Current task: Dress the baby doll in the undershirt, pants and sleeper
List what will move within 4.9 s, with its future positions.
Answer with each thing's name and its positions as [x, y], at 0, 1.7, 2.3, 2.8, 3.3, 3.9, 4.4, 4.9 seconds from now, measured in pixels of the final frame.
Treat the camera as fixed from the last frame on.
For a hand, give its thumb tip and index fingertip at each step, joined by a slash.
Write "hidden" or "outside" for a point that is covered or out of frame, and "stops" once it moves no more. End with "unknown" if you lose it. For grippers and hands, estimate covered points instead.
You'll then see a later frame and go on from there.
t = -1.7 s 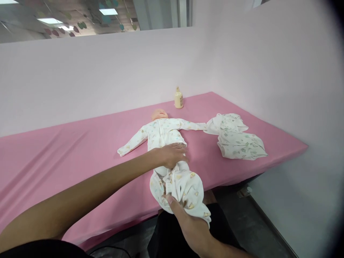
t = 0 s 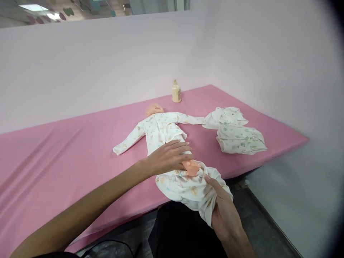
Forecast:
white patterned baby pants: [193, 190] [204, 183] [204, 182] [194, 179] [198, 186] [193, 181] stops
left hand: [188, 169]/[193, 159] [189, 164]/[185, 162] [202, 186]/[199, 170] [178, 157]/[179, 155] [195, 176]/[194, 155] [185, 159]/[188, 153] [195, 164]/[192, 152] [197, 171]/[201, 154]
right hand: [204, 175]/[202, 163] [198, 181]/[202, 169] [202, 180]/[205, 167] [203, 181]/[201, 172] [207, 179]/[198, 167] [203, 186]/[200, 172] [204, 174]/[196, 165] [199, 173]/[192, 164]

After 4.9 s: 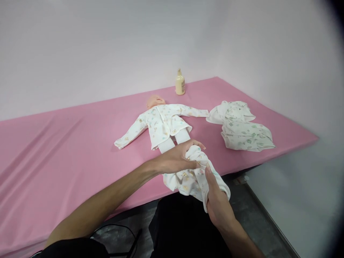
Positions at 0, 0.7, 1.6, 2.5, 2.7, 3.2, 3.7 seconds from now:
white patterned baby pants: [196, 176] [198, 178] [195, 179] [187, 173] [186, 176] [186, 175] [196, 174]
left hand: [202, 167]/[206, 149] [194, 162]/[196, 148] [196, 171]/[201, 153] [183, 157]/[191, 143] [185, 157]/[191, 145] [189, 158]/[192, 146] [196, 181]/[196, 155]
right hand: [204, 169]/[196, 159] [193, 198]/[196, 172] [208, 180]/[201, 166] [202, 181]/[203, 172] [199, 184]/[200, 173] [196, 185]/[200, 172] [197, 188]/[203, 174]

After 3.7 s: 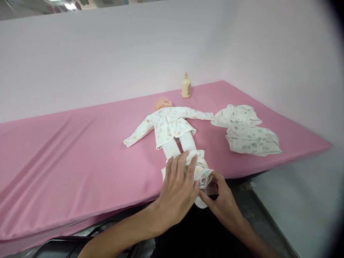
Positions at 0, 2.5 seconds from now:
white patterned baby pants: [199, 173] [186, 166]
left hand: [199, 180]/[200, 155] [147, 138]/[149, 136]

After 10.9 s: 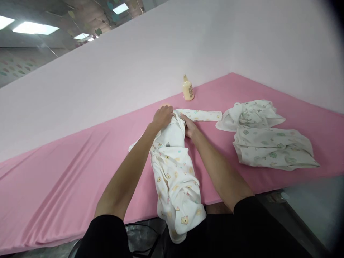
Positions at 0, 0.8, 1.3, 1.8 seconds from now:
left hand: [172, 113]/[171, 112] [180, 153]/[182, 155] [182, 147]/[186, 148] [177, 142]/[177, 144]

